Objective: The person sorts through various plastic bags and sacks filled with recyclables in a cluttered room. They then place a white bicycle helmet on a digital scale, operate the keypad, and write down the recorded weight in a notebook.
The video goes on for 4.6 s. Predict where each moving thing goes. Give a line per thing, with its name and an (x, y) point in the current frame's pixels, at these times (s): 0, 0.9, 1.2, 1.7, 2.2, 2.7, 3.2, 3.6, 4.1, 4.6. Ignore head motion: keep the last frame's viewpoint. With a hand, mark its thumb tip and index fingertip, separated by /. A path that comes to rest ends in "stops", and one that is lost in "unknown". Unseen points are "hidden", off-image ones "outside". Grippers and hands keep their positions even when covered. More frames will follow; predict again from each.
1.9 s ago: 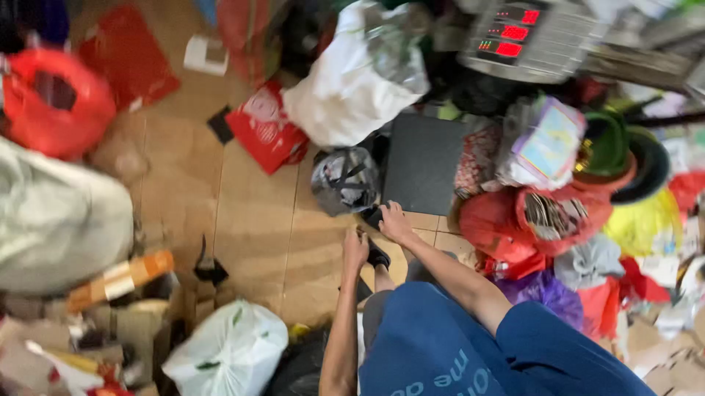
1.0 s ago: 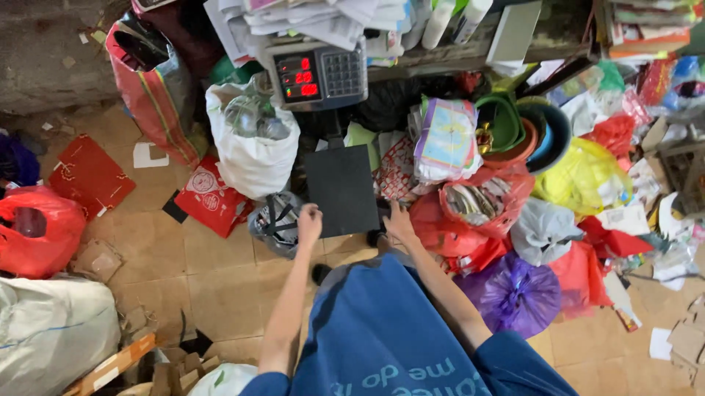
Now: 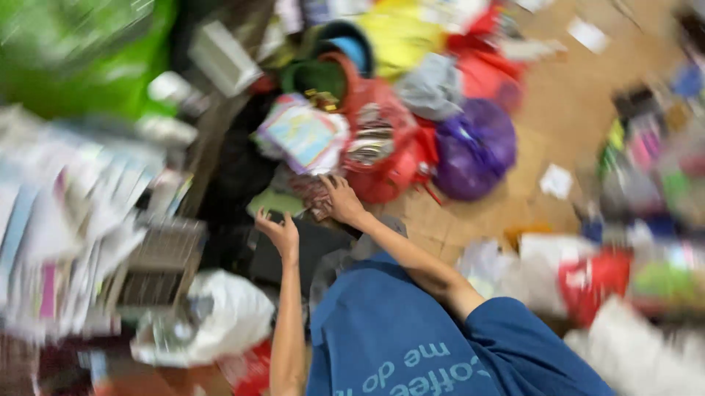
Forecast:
clear bag of colorful plastics: (668, 277) (668, 277) (668, 277) (668, 277) (668, 277) (668, 277) (679, 269) (672, 273) (627, 265) (606, 273)
left hand: (287, 209)/(263, 205) (518, 302)/(527, 282) (580, 317)/(591, 299) (605, 281)/(619, 268) (695, 239)/outside outside outside outside outside outside
right hand: (324, 203)/(320, 173) (543, 308)/(576, 309) (596, 339)/(633, 344) (622, 316)/(655, 323) (662, 288)/(690, 303) outside outside outside outside outside/(695, 311)

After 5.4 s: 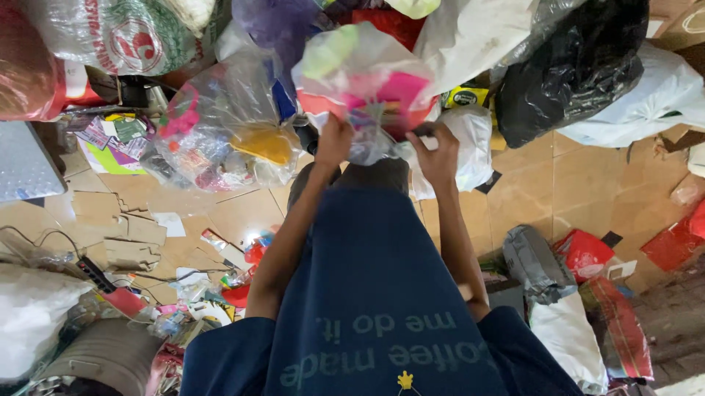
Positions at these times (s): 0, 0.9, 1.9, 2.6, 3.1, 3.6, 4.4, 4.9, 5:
clear bag of colorful plastics: (363, 90) (339, 87) (328, 77) (338, 67) (335, 73) (333, 70) (315, 53) (360, 15) (360, 15)
large white sack with red print: (413, 8) (413, 8) outside outside (467, 12) (531, 23) (415, 12) (423, 13) (428, 21)
left hand: (351, 125)/(343, 122) (313, 117)/(308, 115) (300, 86)/(294, 81) (300, 78)/(295, 76) (300, 83)/(290, 71) (301, 86)/(292, 81) (304, 63)/(289, 55) outside outside
right hand: (409, 134)/(419, 131) (379, 68)/(399, 41) (365, 14)/(362, 1) (480, 50)/(481, 48) (546, 112)/(547, 104) (615, 113)/(612, 107) (383, 106)/(380, 92) (378, 134)/(378, 122) (377, 138)/(378, 128)

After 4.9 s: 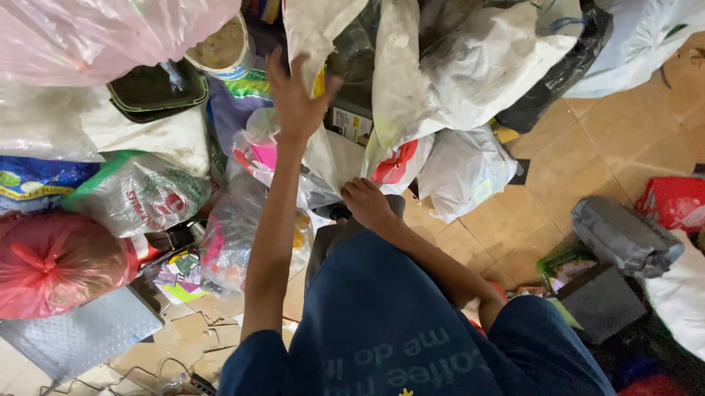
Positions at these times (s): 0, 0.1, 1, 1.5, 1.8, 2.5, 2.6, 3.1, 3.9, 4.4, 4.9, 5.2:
large white sack with red print: (355, 82) (363, 87) (388, 96) (400, 103) (384, 102) (324, 73) (323, 75) (341, 95) (341, 95) (341, 95) (373, 103) (369, 93)
left hand: (336, 79)/(306, 55) (345, 78)/(333, 35) (342, 134)/(344, 105) (376, 176)/(380, 151) (336, 175)/(332, 152) (313, 159)/(280, 142) (319, 174)/(284, 159) (339, 243)/(318, 232) (461, 252)/(442, 240) (453, 211)/(434, 203) (435, 141)/(405, 136) (410, 127)/(393, 114)
right hand: (350, 203)/(346, 194) (352, 206)/(350, 197) (435, 112)/(450, 109) (466, 145)/(472, 143) (418, 130)/(422, 126) (332, 125)/(334, 99) (339, 144)/(340, 121) (409, 252)/(411, 235) (525, 264)/(525, 253) (592, 244)/(591, 235) (589, 221)/(586, 209) (566, 216)/(562, 205)

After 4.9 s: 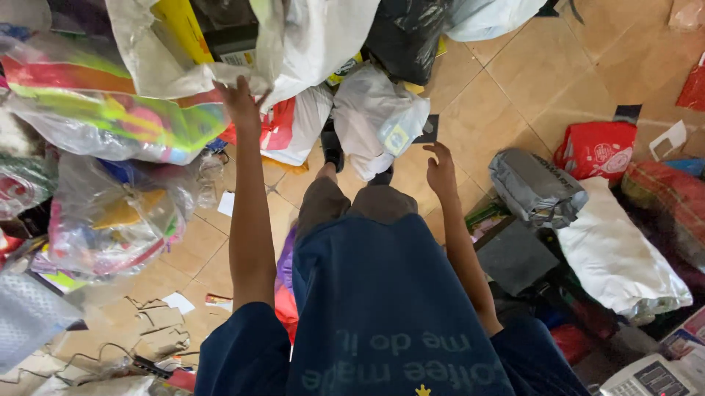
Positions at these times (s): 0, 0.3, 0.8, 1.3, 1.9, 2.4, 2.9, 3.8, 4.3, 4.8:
large white sack with red print: (193, 42) (179, 29) outside outside outside outside stops
white sack holding pipe and cardboard: (323, 38) (323, 38) (323, 38) (323, 38) (307, 0) (310, 1) (317, 25) (331, 35) (327, 21) (323, 11)
left hand: (241, 79)/(213, 76) (206, 63)/(185, 49) (17, 66)/(30, 46) (189, 34)/(133, 9) (96, 2)/outside outside (253, 6)/outside outside (266, 22)/outside (321, 44)/(315, 13)
right hand: (432, 160)/(425, 146) (408, 157)/(402, 144) (433, 160)/(429, 148) (399, 75)/(394, 60) (282, 47)/(275, 41) (258, 82)/(244, 68) (316, 30)/(306, 12) outside outside outside

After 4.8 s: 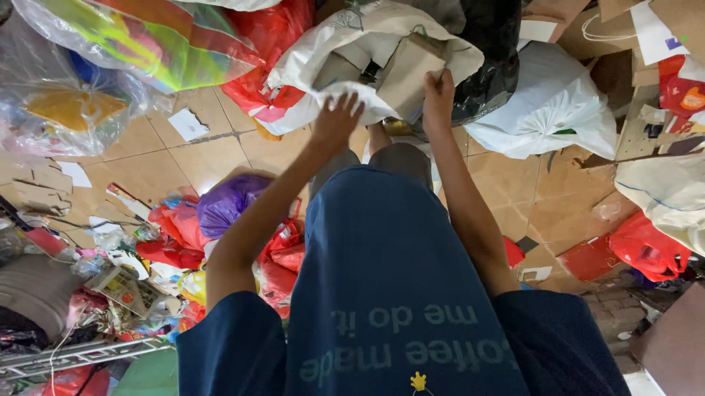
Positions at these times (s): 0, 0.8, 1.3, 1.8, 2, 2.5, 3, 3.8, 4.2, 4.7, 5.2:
white sack holding pipe and cardboard: (374, 64) (364, 71) (352, 69) (355, 66) (362, 67) (369, 67) (357, 75) (320, 45) (341, 43) (361, 71) (372, 70)
left hand: (350, 121)/(362, 99) (350, 144)/(350, 142) (328, 134)/(329, 132) (339, 125)/(338, 122) (346, 143)/(344, 140) (355, 139)/(355, 136) (333, 156)/(334, 150) (258, 128)/(271, 113) (296, 105)/(273, 93) (286, 85)/(280, 83) (304, 92)/(305, 89)
right hand: (428, 72)/(432, 81) (430, 49)/(431, 40) (419, 30)/(419, 25) (450, 13)/(444, 9) (455, 24)/(456, 15) (481, 22)/(479, 9) (423, 48)/(426, 43) outside (426, 24)/(422, 7) (447, 86)/(445, 76) (415, 76)/(417, 80)

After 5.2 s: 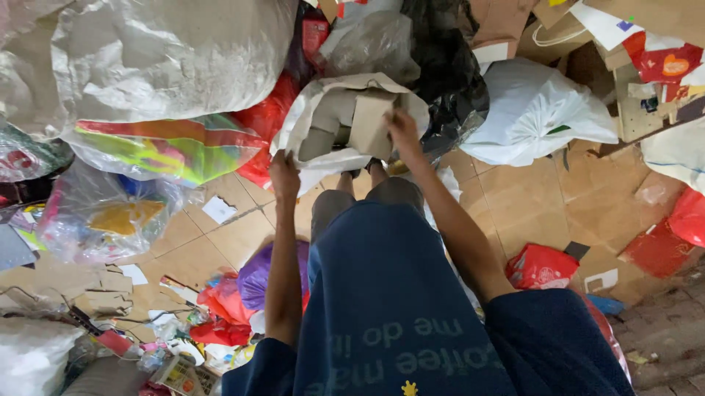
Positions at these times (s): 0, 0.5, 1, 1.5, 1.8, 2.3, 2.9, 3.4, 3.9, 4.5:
white sack holding pipe and cardboard: (347, 123) (352, 121) (344, 139) (263, 138) (275, 105) (276, 103) (290, 102) (290, 95) (293, 106) (293, 106)
black garbage bag: (449, 88) (449, 88) (449, 88) (449, 88) (449, 88) (449, 88) (449, 88) (441, 83) (434, 111) (426, 121)
left hand: (290, 156)/(290, 154) (312, 156)/(312, 151) (276, 187)/(276, 185) (209, 201)/(211, 202) (215, 151)/(214, 157) (236, 151)/(235, 148) (256, 164)/(257, 163) (247, 173)/(248, 172) (317, 207)/(316, 205) (357, 130)/(358, 120)
right hand: (383, 117)/(387, 121) (417, 116)/(442, 105) (401, 122)/(401, 127) (286, 108)/(273, 95) (226, 89)/(221, 71) (433, 165)/(431, 160) (423, 180)/(443, 174) (415, 134)/(417, 134) (422, 186)/(428, 184) (421, 196)/(422, 206)

